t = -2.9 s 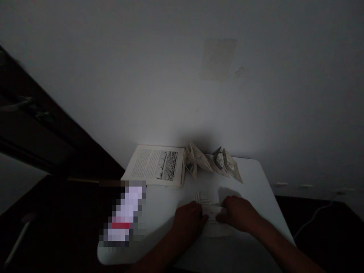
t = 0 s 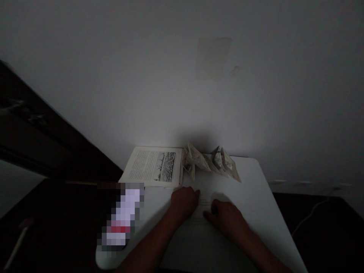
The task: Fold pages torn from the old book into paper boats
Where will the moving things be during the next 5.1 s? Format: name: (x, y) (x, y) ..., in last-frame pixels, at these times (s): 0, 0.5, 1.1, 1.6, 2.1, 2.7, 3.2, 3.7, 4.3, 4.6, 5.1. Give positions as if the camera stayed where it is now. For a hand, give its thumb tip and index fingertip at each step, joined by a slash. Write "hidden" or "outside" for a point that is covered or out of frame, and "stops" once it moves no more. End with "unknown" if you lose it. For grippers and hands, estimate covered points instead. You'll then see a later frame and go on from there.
folded printed book page: (201, 213) (200, 211) (202, 198) (201, 208) (199, 205) (199, 203) (199, 200) (198, 202) (206, 209) (210, 208) (207, 201)
right hand: (208, 213)/(214, 214) (212, 208)/(212, 199) (221, 201)/(220, 202) (211, 220)/(209, 219) (203, 218)/(201, 222) (202, 221)/(191, 216) (192, 217)/(193, 217) (199, 219)/(194, 217) (223, 202)/(223, 202) (218, 204)/(219, 202) (224, 198)/(227, 189)

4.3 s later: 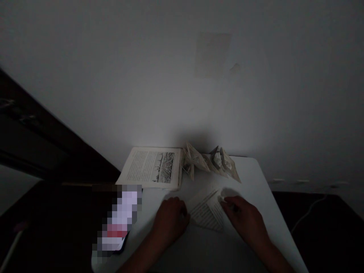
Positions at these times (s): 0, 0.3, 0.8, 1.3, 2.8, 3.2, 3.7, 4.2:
folded printed book page: (205, 211) (209, 209) (206, 203) (205, 208) (203, 223) (204, 223) (204, 227) (204, 228)
left hand: (186, 216)/(185, 216) (205, 209)/(200, 207) (203, 207)/(203, 210) (194, 203)/(190, 195) (206, 207)/(203, 210) (206, 208)/(203, 212) stops
right hand: (223, 204)/(223, 203) (217, 206)/(219, 203) (223, 199)/(226, 190) (212, 204)/(213, 197) (212, 204)/(210, 208) stops

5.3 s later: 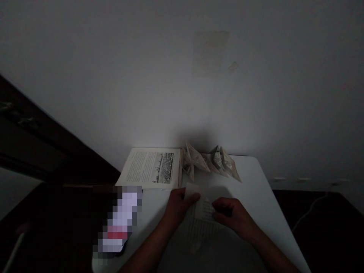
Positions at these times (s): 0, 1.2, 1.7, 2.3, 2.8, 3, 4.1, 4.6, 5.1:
folded printed book page: (201, 217) (204, 212) (207, 210) (208, 207) (208, 204) (208, 204) (206, 203) stops
left hand: (200, 196)/(198, 200) (196, 233)/(197, 209) (201, 233)/(203, 214) (198, 222)/(200, 221) (203, 216)/(200, 218) (202, 215)/(200, 215) (196, 216)/(197, 213) (196, 213)/(197, 211) (195, 212)/(196, 206)
right hand: (213, 215)/(213, 212) (223, 221)/(219, 201) (224, 230)/(214, 219) (223, 221)/(217, 219) (219, 217)/(215, 215) (218, 215)/(214, 209) (217, 213)/(215, 208) (215, 214)/(215, 210) (212, 212)/(217, 212)

